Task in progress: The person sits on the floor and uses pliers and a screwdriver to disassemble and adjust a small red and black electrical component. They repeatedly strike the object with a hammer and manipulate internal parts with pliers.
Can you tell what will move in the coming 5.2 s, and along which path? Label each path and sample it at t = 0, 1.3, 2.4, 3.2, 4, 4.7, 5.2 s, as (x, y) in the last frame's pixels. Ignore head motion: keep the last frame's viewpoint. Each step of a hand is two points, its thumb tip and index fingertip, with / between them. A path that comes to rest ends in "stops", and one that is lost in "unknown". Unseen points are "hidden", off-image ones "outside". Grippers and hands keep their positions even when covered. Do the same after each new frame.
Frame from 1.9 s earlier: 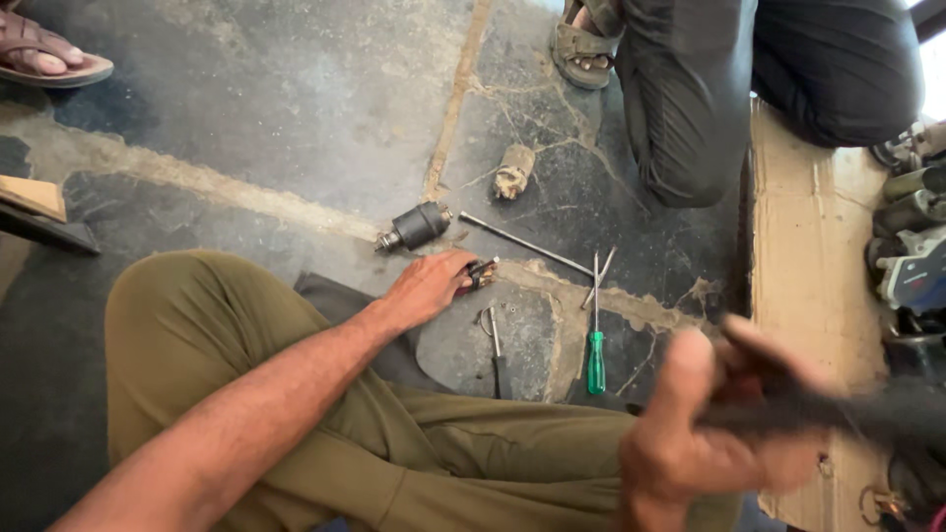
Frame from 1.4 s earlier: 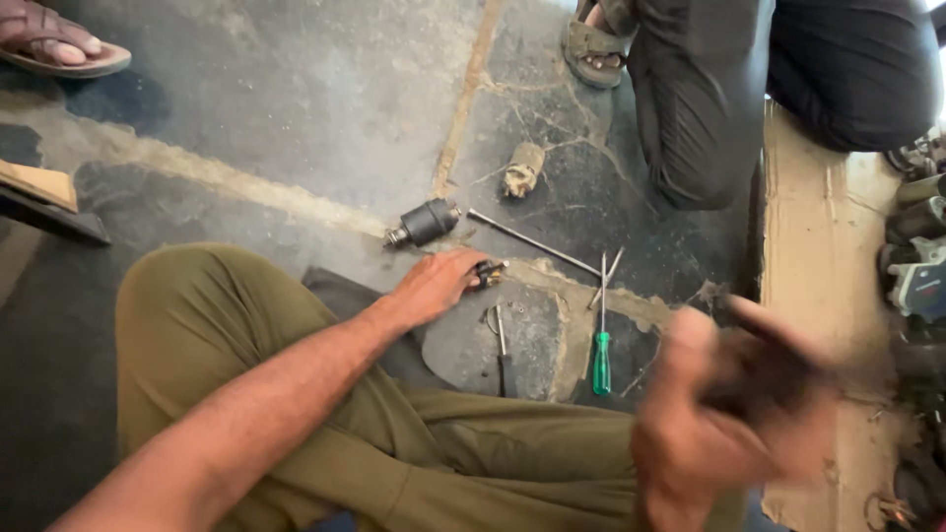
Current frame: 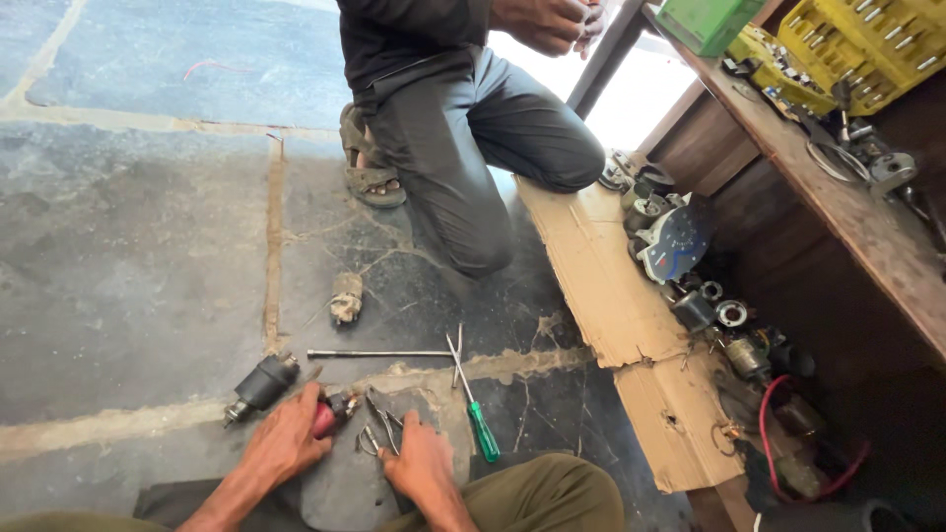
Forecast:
red and black cylindrical solenoid: (324, 418) (302, 405) (323, 410) (361, 422) (299, 357) (359, 411) (338, 437)
pliers with one red handle: (386, 426) (399, 374) (377, 375) (412, 393) (399, 417) (404, 426) (408, 433)
thin metal rod: hidden (350, 379) (368, 385) hidden (339, 380) (390, 454) (361, 453)
left hand: (325, 439)/(319, 393) (301, 409)/(301, 405) (313, 415)/(309, 408) (338, 424)/(337, 412) (298, 372)/(287, 336) (344, 423)/(365, 377) (353, 481)/(367, 417)
right hand: (382, 453)/(412, 422) (396, 398)/(408, 412) (387, 416)/(402, 400) (409, 409)/(424, 430) (394, 421)/(422, 406) (398, 426)/(360, 435) (357, 461)/(351, 479)

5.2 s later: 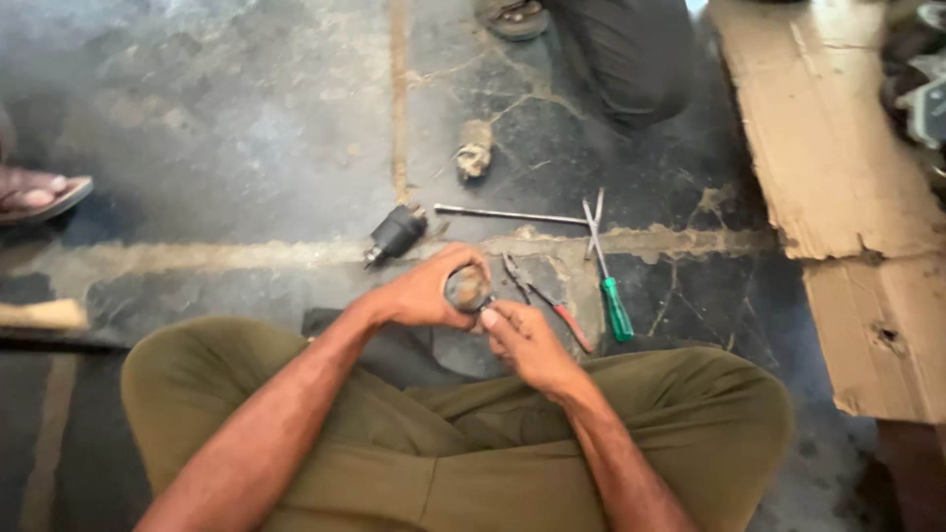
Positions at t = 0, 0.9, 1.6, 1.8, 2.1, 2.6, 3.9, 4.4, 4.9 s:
red and black cylindrical solenoid: (467, 290) (472, 276) (486, 279) (480, 278) (472, 247) (459, 257) (468, 282) (459, 277) (471, 275)
pliers with one red handle: (538, 297) (538, 297) (538, 302) (539, 286) (627, 251) (577, 268) (522, 319) (503, 301) (520, 297)
thin metal rod: (489, 307) (481, 300) (499, 263) (491, 252) (471, 226) (465, 230) stops
left hand: (481, 332)/(496, 274) (479, 297)/(474, 258) (499, 268)/(497, 241) (494, 253)/(496, 240) (473, 231)/(477, 219) (468, 229)/(470, 218) (475, 247)/(474, 232) (473, 244)/(472, 233) (478, 240)/(472, 229)
right hand: (485, 315)/(479, 330) (492, 303)/(488, 300) (534, 337)/(555, 292) (542, 312)/(564, 300) (618, 284)/(595, 281) (569, 306)/(543, 296) (542, 312)/(506, 320) (503, 328)/(475, 332) (503, 335)/(483, 339)

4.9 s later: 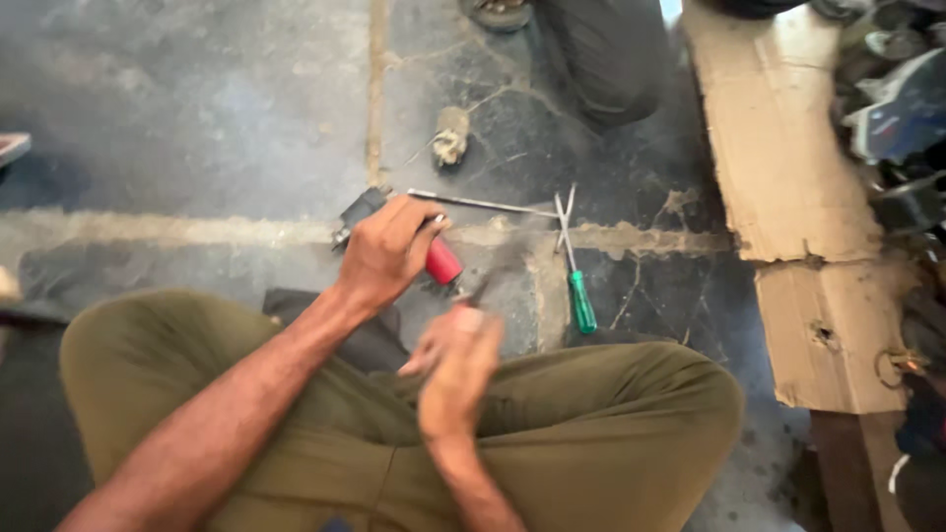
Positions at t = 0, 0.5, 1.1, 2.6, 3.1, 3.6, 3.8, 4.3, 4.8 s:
red and black cylindrical solenoid: (440, 260) (445, 261) (434, 261) (439, 253) (443, 257) (454, 267) (460, 276) (438, 268) (435, 249)
pliers with one red handle: (488, 284) (537, 299) (527, 286) (512, 271) (576, 283) (603, 315) (486, 285) (524, 278) (589, 315)
thin metal rod: (436, 220) (441, 223) (439, 228) (438, 220) (443, 225) (454, 237) (464, 250) (438, 238) (434, 217)
left hand: (450, 226)/(444, 215) (452, 228)/(445, 218) (446, 229)/(448, 217) (444, 230)/(447, 217) (444, 229)/(445, 217) (452, 247)/(457, 232) (450, 245)/(459, 232) (444, 238)/(448, 222) (435, 221)/(434, 210)
right hand: (469, 320)/(449, 325) (494, 338)/(466, 326) (506, 315)/(479, 300) (498, 317)/(476, 318) (539, 341)/(516, 323) (527, 349)/(510, 323) (482, 308)/(463, 331) (510, 322)/(484, 322) (534, 357)/(507, 332)

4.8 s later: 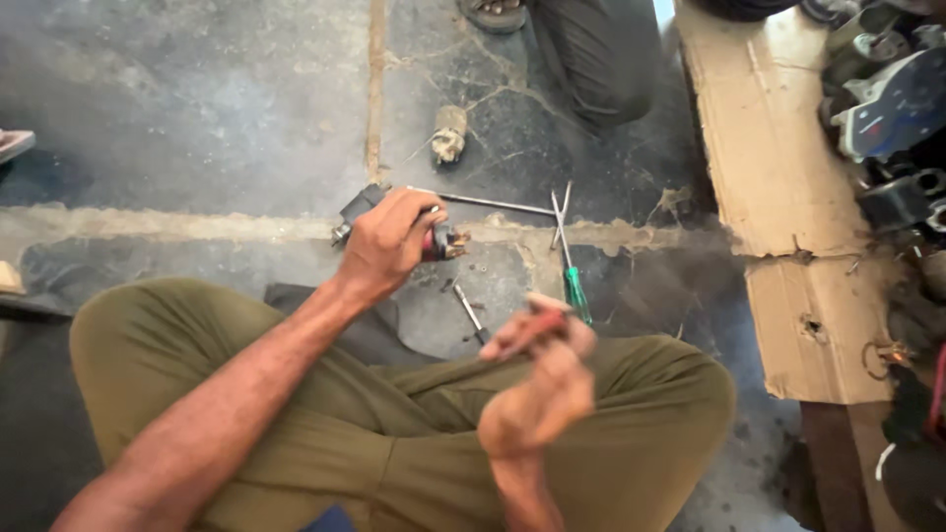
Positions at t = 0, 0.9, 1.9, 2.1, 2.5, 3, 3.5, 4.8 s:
red and black cylindrical solenoid: (435, 244) (438, 244) (452, 251) (427, 249) (417, 244) (428, 265) (428, 267) (414, 227)
pliers with one red handle: (584, 307) (629, 383) (470, 282) (560, 316) (540, 273) (524, 244) (487, 272) (463, 259)
thin metal rod: (433, 213) (439, 220) (452, 228) (428, 218) (417, 216) (436, 237) (445, 245) hidden
left hand: (434, 216)/(433, 205) (435, 219)/(435, 210) (437, 223)/(437, 213) (430, 215)/(430, 206) (423, 210)/(422, 198) (434, 236)/(437, 222) (431, 291)/(427, 243) (404, 188)/(419, 214)
right hand: (531, 348)/(504, 325) (512, 356)/(481, 339) (473, 301)/(449, 321) (546, 362)/(510, 338) (519, 336)/(478, 332) (501, 283)/(476, 307) (473, 303)/(503, 311) (467, 255)/(477, 248)

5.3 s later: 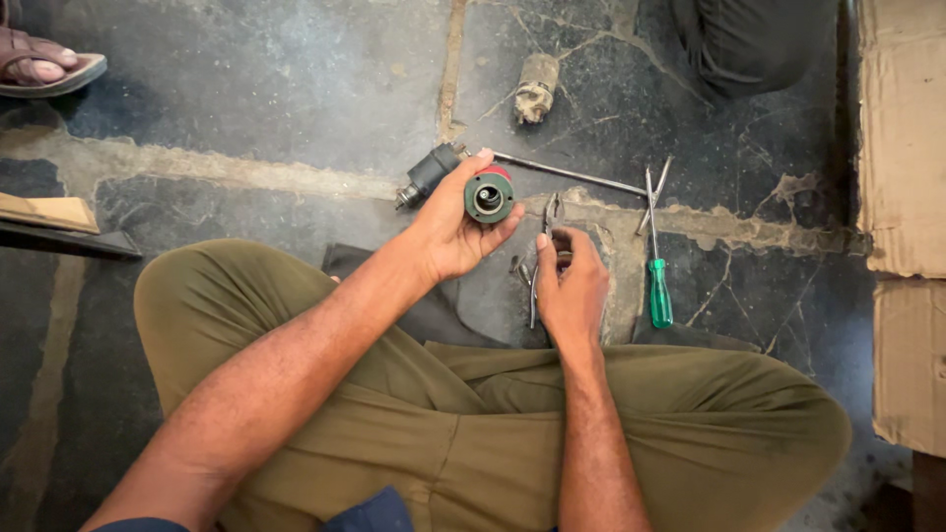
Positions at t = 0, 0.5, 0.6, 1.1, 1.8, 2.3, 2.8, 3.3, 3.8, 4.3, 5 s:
red and black cylindrical solenoid: (489, 195) (527, 204) (532, 208) (499, 203) (502, 219) (511, 216) (486, 226) (479, 201) (490, 193) (541, 230) (526, 218)
pliers with one red handle: (548, 244) (541, 264) (541, 265) (547, 245) (547, 245) (547, 245) (547, 245) (546, 255) (613, 244) (641, 282) (539, 290)
thin metal rod: hidden (448, 252) (468, 266) (512, 264) (535, 251) (530, 246) (551, 236) (530, 236) (517, 221) hidden hidden
left hand: (485, 153)/(500, 184) (553, 229)/(519, 179) (547, 232)/(515, 179) (486, 215)/(487, 180) (511, 256)/(502, 227) (516, 236)/(498, 203) (509, 239)/(493, 236) (486, 229)/(463, 205) (481, 207)/(483, 172) (510, 229)/(526, 212) (494, 219)/(506, 205)
right hand: (544, 237)/(555, 232) (554, 237)/(563, 228) (555, 238)/(564, 230) (526, 257)/(500, 261) (540, 262)/(532, 280) (537, 254)/(543, 275) (597, 234)/(580, 247) (528, 294)/(575, 268) (614, 250)/(588, 250) (635, 306)/(613, 273) (579, 297)/(560, 298)

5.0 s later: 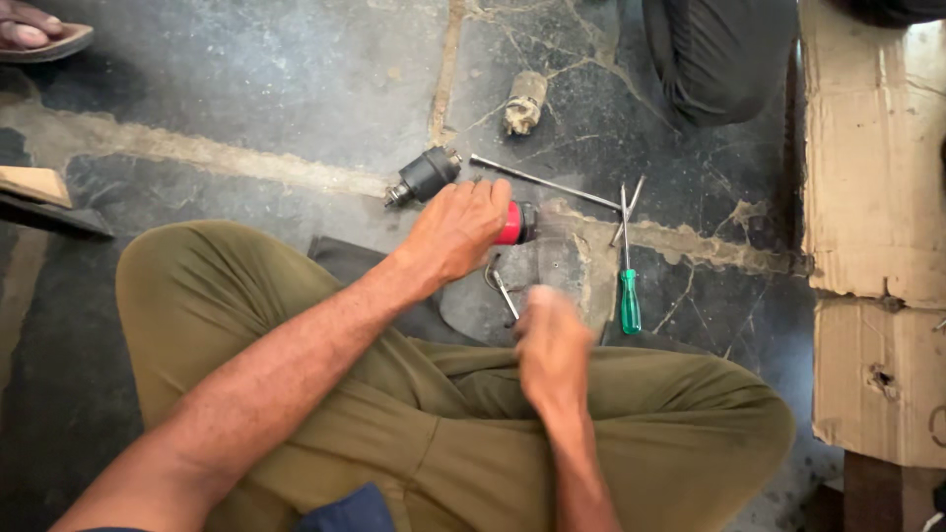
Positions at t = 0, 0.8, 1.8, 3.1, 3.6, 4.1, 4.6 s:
red and black cylindrical solenoid: (511, 223) (503, 221) (513, 225) (509, 210) (474, 191) (493, 221) (499, 216)
pliers with one red handle: (541, 273) (667, 228) (582, 240) (703, 239) (595, 260) (629, 248) (609, 257)
thin metal rod: hidden hidden hidden hidden (538, 198) (542, 234) (556, 246)
left hand: (481, 223)/(493, 210) (469, 215)/(482, 202) (484, 222)/(496, 208) (475, 207)/(487, 189) (494, 213)/(485, 214) (508, 234)/(512, 224) (519, 241)/(510, 222)
right hand: (562, 295)/(543, 298) (634, 301)/(604, 297) (579, 288)/(562, 306) (636, 289)/(608, 255) (600, 262)/(562, 277) (580, 268)/(590, 270) (577, 270)/(576, 282)

